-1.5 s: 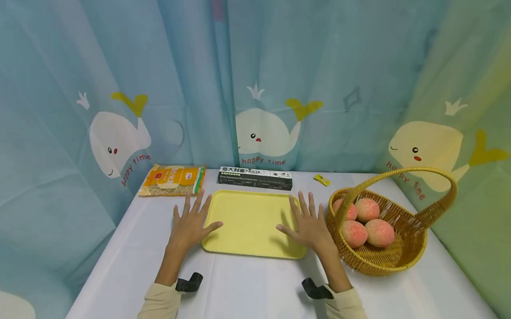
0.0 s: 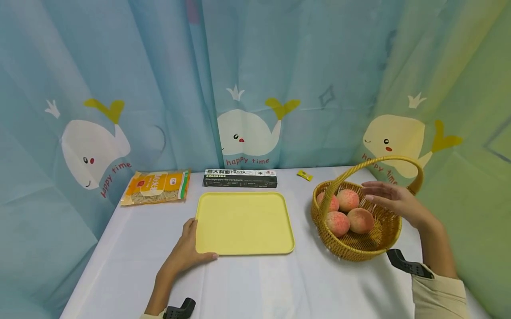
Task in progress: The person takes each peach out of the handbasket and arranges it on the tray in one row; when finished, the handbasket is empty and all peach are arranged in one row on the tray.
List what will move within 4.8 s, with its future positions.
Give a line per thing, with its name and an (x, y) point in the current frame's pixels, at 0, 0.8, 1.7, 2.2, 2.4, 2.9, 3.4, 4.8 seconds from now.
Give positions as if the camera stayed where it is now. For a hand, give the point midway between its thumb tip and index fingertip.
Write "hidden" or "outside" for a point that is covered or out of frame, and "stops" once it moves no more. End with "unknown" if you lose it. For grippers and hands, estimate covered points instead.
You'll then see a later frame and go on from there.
pink peach: (347, 200) (347, 200) (348, 199) (348, 200) (348, 200) (347, 199) (348, 199) (368, 203)
right hand: (376, 193) (363, 193) (358, 195) (357, 196) (356, 196) (359, 196) (357, 197) (377, 200)

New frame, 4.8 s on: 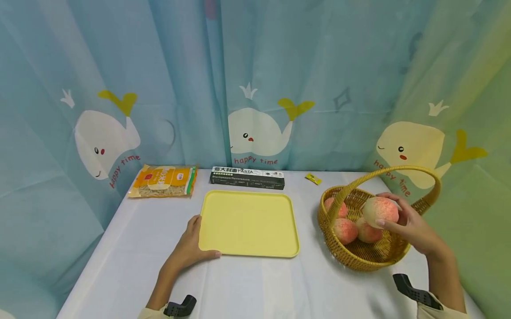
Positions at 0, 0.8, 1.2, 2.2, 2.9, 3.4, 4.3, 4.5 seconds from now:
pink peach: (380, 213) (343, 232) (312, 225) (251, 220) (229, 214) (216, 207) (212, 207) (212, 207)
right hand: (389, 209) (350, 231) (318, 224) (258, 218) (236, 212) (224, 205) stops

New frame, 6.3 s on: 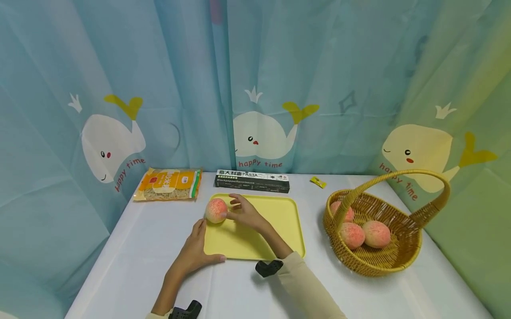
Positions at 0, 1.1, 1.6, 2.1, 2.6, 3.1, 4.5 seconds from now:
right hand: (236, 204) (281, 214) (330, 229) (374, 227) (374, 205) (360, 207) (352, 213)

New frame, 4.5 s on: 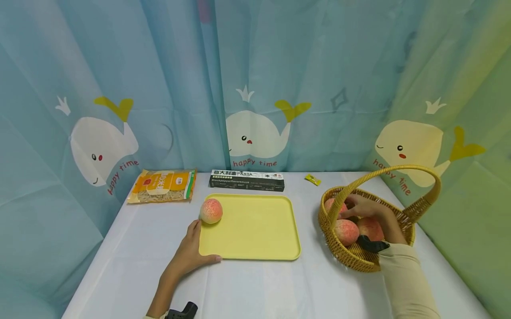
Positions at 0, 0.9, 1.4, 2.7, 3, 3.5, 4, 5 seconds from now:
pink peach: (336, 208) (350, 206) (355, 204) (357, 228) (345, 232) (314, 230) (285, 221) (244, 217)
right hand: (346, 210) (360, 202) (366, 201) (365, 225) (354, 231) (323, 229) (291, 219) (253, 215)

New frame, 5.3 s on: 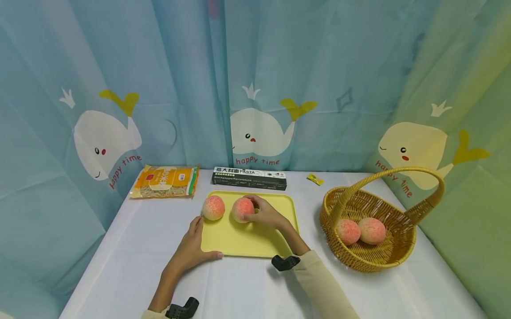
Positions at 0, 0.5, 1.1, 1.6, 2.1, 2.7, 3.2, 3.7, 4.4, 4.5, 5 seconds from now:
right hand: (252, 207) (248, 206) (248, 208) (248, 208) (248, 208) (249, 208) (256, 204) (266, 212) (319, 234) (331, 236) (369, 222)

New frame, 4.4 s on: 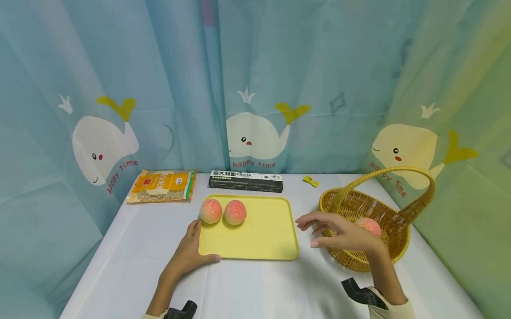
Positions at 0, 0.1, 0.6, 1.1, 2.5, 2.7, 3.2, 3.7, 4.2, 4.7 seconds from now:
pink peach: (367, 229) (367, 229) (367, 229) (367, 229) (366, 230) (367, 229) (366, 229) (372, 223) (375, 219) (376, 224)
right hand: (315, 233) (326, 235) (364, 221) (369, 216) (373, 226) (373, 227) (375, 226) (380, 220) (384, 216) (384, 220)

